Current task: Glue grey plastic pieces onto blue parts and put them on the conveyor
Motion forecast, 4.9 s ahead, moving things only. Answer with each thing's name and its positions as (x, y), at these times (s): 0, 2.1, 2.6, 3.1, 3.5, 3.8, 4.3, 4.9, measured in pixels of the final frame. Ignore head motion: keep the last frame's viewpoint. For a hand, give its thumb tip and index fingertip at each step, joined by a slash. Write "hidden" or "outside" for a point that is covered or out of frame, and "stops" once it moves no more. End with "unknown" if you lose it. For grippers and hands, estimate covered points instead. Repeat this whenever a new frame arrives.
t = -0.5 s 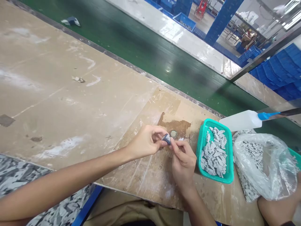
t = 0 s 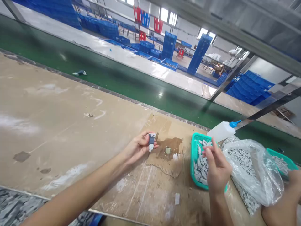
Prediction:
blue plastic part with grey tips: (152, 141) hidden hidden (134, 92) stops
blue plastic part with grey tips: hidden hidden hidden (210, 121) (203, 120) (203, 114) (171, 134) (157, 131)
small grey plastic piece: (153, 134) hidden hidden (137, 93) stops
small grey plastic piece: hidden hidden (197, 155) (199, 152) (200, 146) (215, 143) (191, 145) (171, 149)

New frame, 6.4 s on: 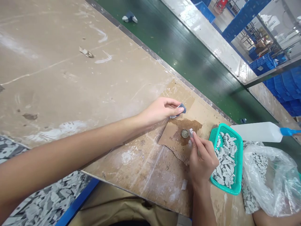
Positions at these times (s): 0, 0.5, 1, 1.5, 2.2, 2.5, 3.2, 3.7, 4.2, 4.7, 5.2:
blue plastic part with grey tips: (182, 109) (186, 137) (189, 143) (179, 139) (169, 121) (164, 114) (170, 65) (158, 49) stops
blue plastic part with grey tips: (243, 121) (243, 121) (243, 121) (243, 121) (243, 121) (243, 121) (243, 121) (243, 121) (256, 101) (221, 130) (200, 120)
small grey plastic piece: (191, 132) (196, 139) (189, 143) (176, 139) (171, 116) (165, 108) (171, 67) (161, 50) stops
small grey plastic piece: hidden hidden hidden hidden hidden (231, 142) (231, 142) (233, 145) (245, 146) (201, 145) (192, 135)
left hand: (186, 111)/(185, 112) (187, 141)/(188, 135) (188, 146)/(192, 142) (184, 142)/(187, 141) (181, 123)/(187, 121) (178, 116)/(186, 112) (194, 71)/(192, 69) (211, 82)/(208, 76) (213, 90)/(215, 88) (189, 117)/(191, 115) (191, 114)/(187, 113)
right hand: (195, 141)/(194, 131) (203, 146)/(204, 137) (199, 150)/(201, 142) (195, 153)/(197, 140) (264, 155)/(260, 142) (234, 146)/(228, 139) (231, 144)/(228, 138) (241, 144)/(229, 144) (255, 151)/(235, 141) (203, 150)/(200, 141) (195, 142)/(193, 133)

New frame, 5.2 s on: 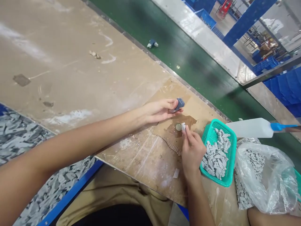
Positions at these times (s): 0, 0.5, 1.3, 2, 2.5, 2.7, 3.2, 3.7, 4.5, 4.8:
blue plastic part with grey tips: (179, 104) (182, 104) (184, 107) (183, 128) (184, 130) (180, 130) (170, 109) (157, 95) (155, 49) (155, 49)
blue plastic part with grey tips: hidden (220, 96) (220, 96) (220, 96) (220, 96) (220, 96) (220, 96) (220, 96) (220, 96) (220, 88)
small grey plastic piece: (183, 127) (186, 128) (184, 128) (191, 133) (186, 131) (183, 130) (172, 104) (159, 91) (159, 51) (159, 51)
small grey plastic piece: hidden hidden hidden hidden hidden hidden hidden hidden (219, 138) (230, 144)
left hand: (181, 106)/(177, 105) (181, 104)/(182, 105) (180, 107)/(181, 104) (184, 133)/(188, 126) (187, 136)/(191, 126) (185, 134)/(189, 126) (176, 111)/(180, 106) (180, 101)/(184, 96) (200, 76)/(198, 71) (208, 81)/(205, 80)
right hand: (186, 133)/(185, 125) (182, 132)/(181, 125) (182, 132)/(180, 125) (195, 138)/(196, 128) (191, 140)/(190, 128) (189, 140)/(185, 127) (225, 142)/(232, 128) (211, 139)/(212, 136) (219, 139)/(216, 136) (235, 144)/(231, 136)

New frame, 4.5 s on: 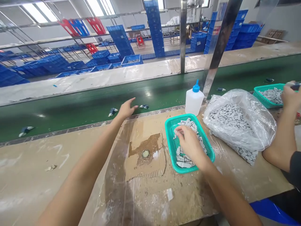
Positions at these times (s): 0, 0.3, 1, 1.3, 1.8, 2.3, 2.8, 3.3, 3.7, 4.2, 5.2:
blue plastic part with grey tips: (144, 107) (138, 105) (115, 151) (112, 154) (102, 154) (113, 151) (121, 153) (136, 158) (139, 158) (144, 158) (134, 146)
small grey plastic piece: (177, 132) (172, 135) (165, 149) (171, 140) (168, 138) (168, 137) (171, 133) (171, 137) (169, 141) (162, 148) (137, 139)
left hand: (135, 102)/(133, 101) (142, 101)/(141, 101) (123, 146)/(130, 142) (125, 149)/(127, 145) (114, 147)/(115, 144) (118, 149)/(122, 144) (122, 157)/(124, 151) (132, 167)/(131, 160) (131, 168)/(130, 162) (132, 167)/(135, 162) (119, 154)/(119, 145)
right hand: (177, 133)/(174, 133) (171, 134)/(171, 128) (140, 162)/(142, 163) (149, 152)/(146, 147) (141, 159)/(141, 153) (141, 161)/(140, 156) (141, 157)/(136, 153) (138, 161)/(132, 156) (138, 164)/(125, 163) (139, 166)/(120, 165) (181, 132)/(178, 127)

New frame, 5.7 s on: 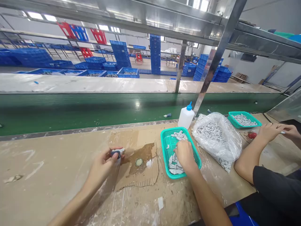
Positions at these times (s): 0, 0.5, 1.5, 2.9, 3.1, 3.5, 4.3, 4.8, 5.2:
blue plastic part with grey tips: (116, 154) (124, 113) (107, 113) stops
blue plastic part with grey tips: (168, 116) (168, 116) (153, 117) (90, 172) (91, 174) (90, 175) (105, 177) (109, 173) (113, 170)
small grey plastic piece: (121, 151) (128, 112) (111, 111) stops
small grey plastic piece: hidden (177, 136) (178, 136) (119, 170) (119, 171) (119, 172) (109, 173) (122, 169) (125, 168)
left hand: (123, 152)/(121, 149) (128, 111)/(124, 118) (155, 121)/(154, 119) (110, 161)/(117, 157) (112, 162)/(119, 159) (115, 164)/(120, 160) (127, 177)/(126, 169) (128, 175)/(124, 173) (127, 174)/(124, 172)
right hand: (176, 149)/(175, 150) (178, 132)/(175, 130) (177, 136)/(175, 132) (137, 167)/(136, 162) (138, 167)/(135, 162) (138, 167)/(134, 163) (135, 168)/(126, 165) (136, 172)/(119, 169) (131, 172)/(118, 169)

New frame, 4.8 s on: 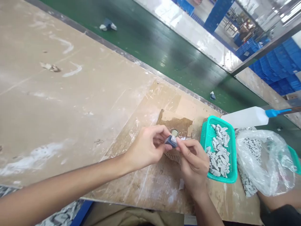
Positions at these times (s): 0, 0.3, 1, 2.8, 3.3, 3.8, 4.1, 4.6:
blue plastic part with grey tips: (171, 142) (170, 140) hidden hidden (122, 27) stops
blue plastic part with grey tips: (213, 95) (213, 95) (213, 95) hidden hidden (168, 118) (168, 120) (167, 120)
small grey plastic piece: (174, 139) (172, 138) hidden hidden (142, 36) stops
small grey plastic piece: hidden hidden hidden (217, 139) (240, 148) (200, 138) (198, 138) (180, 134)
right hand: (183, 150)/(176, 141) (179, 148)/(172, 137) (225, 139)/(220, 131) (218, 142)/(217, 138) (250, 147)/(234, 136) (199, 149)/(193, 129) (196, 140)/(193, 134) (182, 139)/(180, 131)

